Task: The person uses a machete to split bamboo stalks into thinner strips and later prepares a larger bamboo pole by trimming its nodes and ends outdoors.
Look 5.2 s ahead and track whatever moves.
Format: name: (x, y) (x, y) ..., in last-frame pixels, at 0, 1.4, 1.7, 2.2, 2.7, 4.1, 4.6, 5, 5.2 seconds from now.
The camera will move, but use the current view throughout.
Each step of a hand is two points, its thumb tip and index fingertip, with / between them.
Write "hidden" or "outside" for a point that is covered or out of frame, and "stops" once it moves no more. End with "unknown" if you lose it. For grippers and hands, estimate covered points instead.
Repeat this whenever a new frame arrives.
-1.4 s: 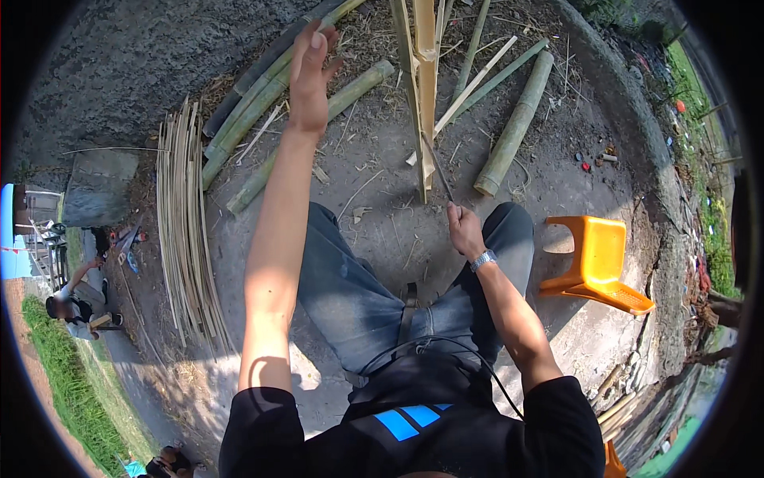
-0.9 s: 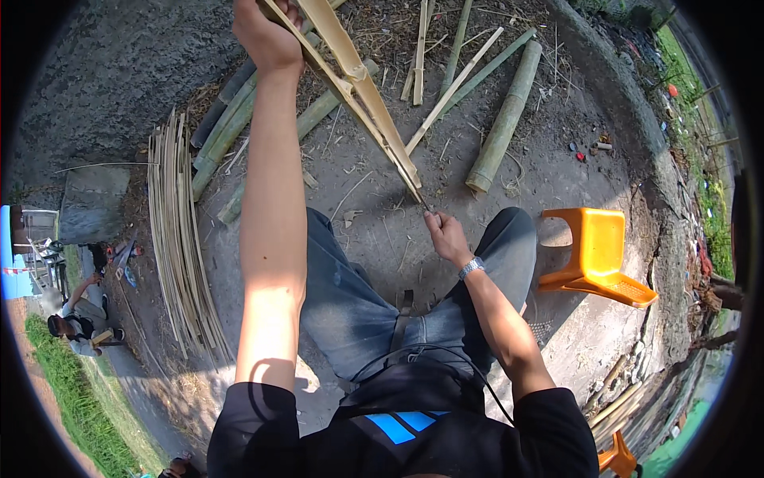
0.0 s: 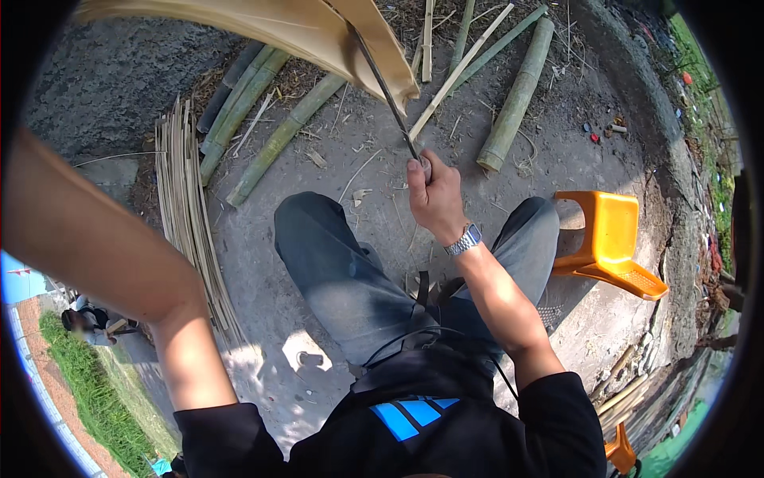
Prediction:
machete: (388, 98) (409, 159) (436, 141) (417, 146) (396, 127) (436, 163) (413, 178) (369, 106) (431, 182)
wide split bamboo section: hidden (352, 56) (373, 57) (359, 50) (249, 28) (352, 70) (329, 68) (360, 73) (379, 76)
right hand: (418, 162)/(429, 177) (425, 191)/(438, 196) (475, 183)/(476, 178) (436, 171)/(444, 191) (426, 195)/(438, 201) (482, 201)/(482, 195) (431, 200)/(439, 218) (403, 171)/(430, 176) (439, 197)/(447, 207)

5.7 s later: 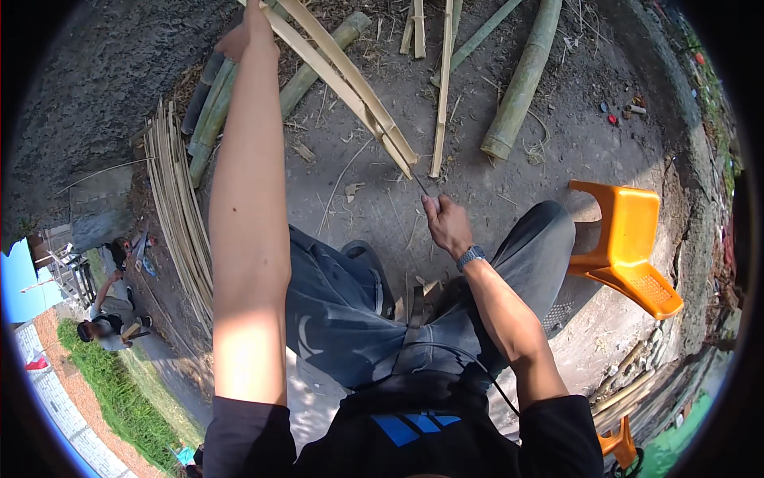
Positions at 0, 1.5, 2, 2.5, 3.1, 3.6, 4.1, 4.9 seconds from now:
machete: (414, 178) (432, 142) (412, 146) (391, 165) (409, 155) (423, 126) (343, 142) (404, 167)
wide split bamboo section: (334, 69) (410, 29) (284, 8) (239, 24) (278, 19) (270, 20) (87, 113) (220, 67)
left hand: outside/(238, 27) outside outside (261, 14)/(264, 9) outside outside unknown
right hand: (425, 194)/(438, 208) (437, 177)/(442, 195) (433, 186)/(444, 195) (414, 211)/(424, 210) (440, 191)/(445, 190) (467, 154)/(474, 153) (389, 208)/(404, 206) (428, 193)/(434, 213)

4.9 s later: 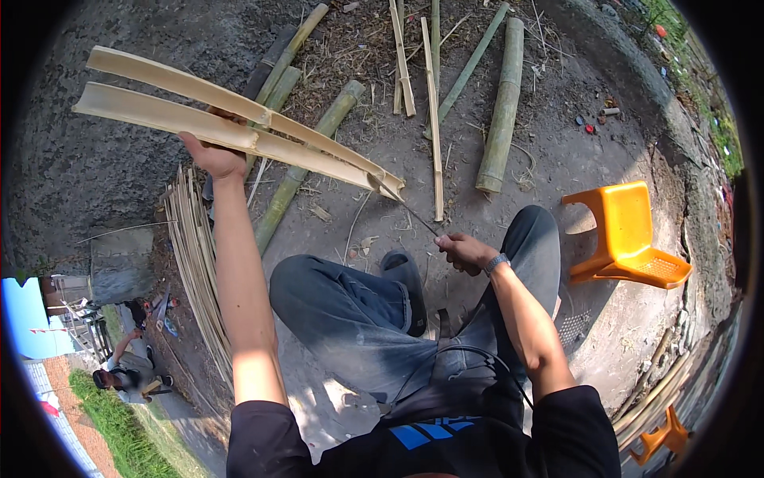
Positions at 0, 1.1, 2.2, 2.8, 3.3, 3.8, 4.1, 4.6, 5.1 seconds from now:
machete: (412, 212) (348, 152) (454, 197) (456, 190) (452, 202) (484, 179) (482, 185) (487, 178) (456, 139)
wide split bamboo section: (251, 131) hidden (370, 81) (362, 65) (346, 13) (399, 10) (454, 26) (473, 44) (317, 30)
right hand: (436, 231)/(444, 249) (408, 220)/(425, 230) (452, 231)/(459, 245) (450, 233)/(460, 247) (451, 237)/(463, 249) (469, 221)/(475, 234) (468, 225)/(473, 237) (475, 219)/(481, 233) (466, 252)/(474, 244)

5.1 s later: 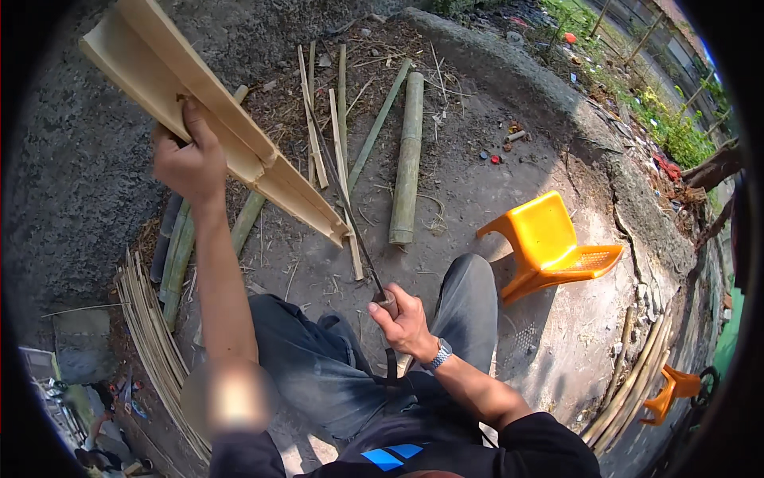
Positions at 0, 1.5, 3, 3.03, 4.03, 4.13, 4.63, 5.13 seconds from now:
machete: (346, 209) (290, 221) (345, 281) (344, 279) (307, 133) (273, 108) (136, 126) (152, 126)
wide split bamboo section: (227, 134) (233, 165) (223, 193) (222, 191) (199, 136) (186, 143) (195, 174) (195, 161)
left hand: (195, 94)/(188, 99) (200, 128)/(197, 129) (238, 174)/(233, 160) (230, 170)/(231, 159) (165, 103)/(169, 106) (160, 116)/(165, 124) (182, 173)/(186, 166) (178, 159)/(183, 149)
right hand: (370, 302)/(379, 294) (320, 279)/(336, 289) (367, 298)/(381, 307) (367, 299)/(382, 308) (345, 227)/(355, 264) (294, 225)/(313, 281) (76, 264)/(111, 381) (107, 219)/(150, 320)

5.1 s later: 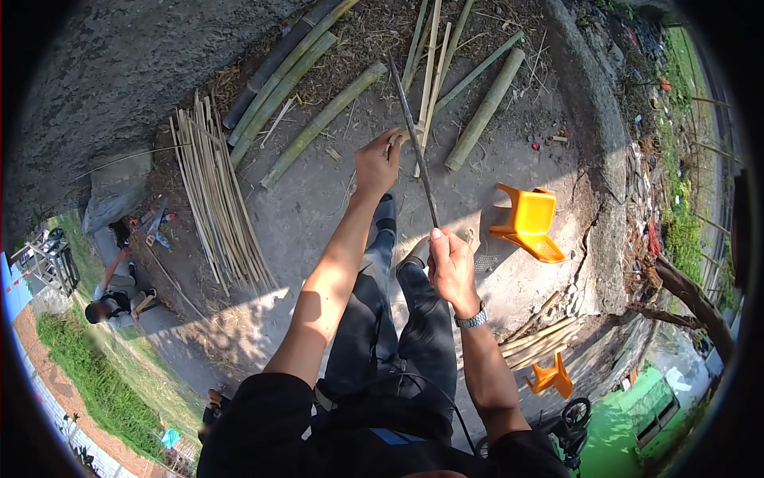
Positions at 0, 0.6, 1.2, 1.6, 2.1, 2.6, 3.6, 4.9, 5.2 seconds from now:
machete: (415, 146) (429, 155) (397, 115) (413, 124) outside (488, 24) (411, 79) (405, 100) (303, 114)
wide split bamboo section: (403, 137) (419, 154) (408, 132) (409, 123) outside outside (398, 66) (398, 79) (293, 38)
left hand: (397, 137)/(397, 126) (399, 177)/(391, 152) (391, 132)/(390, 115) (318, 144)/(301, 124) (425, 56)/(381, 8) outside (426, 33)/(428, 53) (396, 62)/(397, 51) (324, 49)/outside
right hand: (435, 227)/(436, 252) (445, 244)/(447, 264) (447, 267)/(444, 288) (439, 184)/(441, 207) (613, 123)/(591, 123) unknown

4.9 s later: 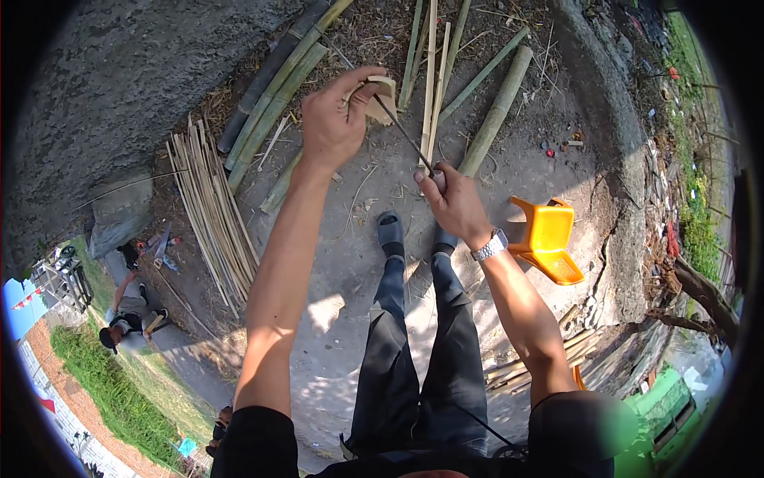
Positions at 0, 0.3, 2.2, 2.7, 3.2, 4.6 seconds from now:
machete: (396, 123) (250, 172) (157, 165) (407, 111) (406, 117) (331, 47)
wide split bamboo section: (378, 100) (184, 95) hidden (368, 76) (325, 30) outside
left hand: (374, 78)/(375, 63) (220, 102)/(94, 70) unknown
right hand: (423, 173)/(441, 187) (359, 246)/(393, 228) (245, 235)/(284, 214) (407, 146)/(414, 147) (422, 138)/(432, 142) (358, 97)/(381, 102)

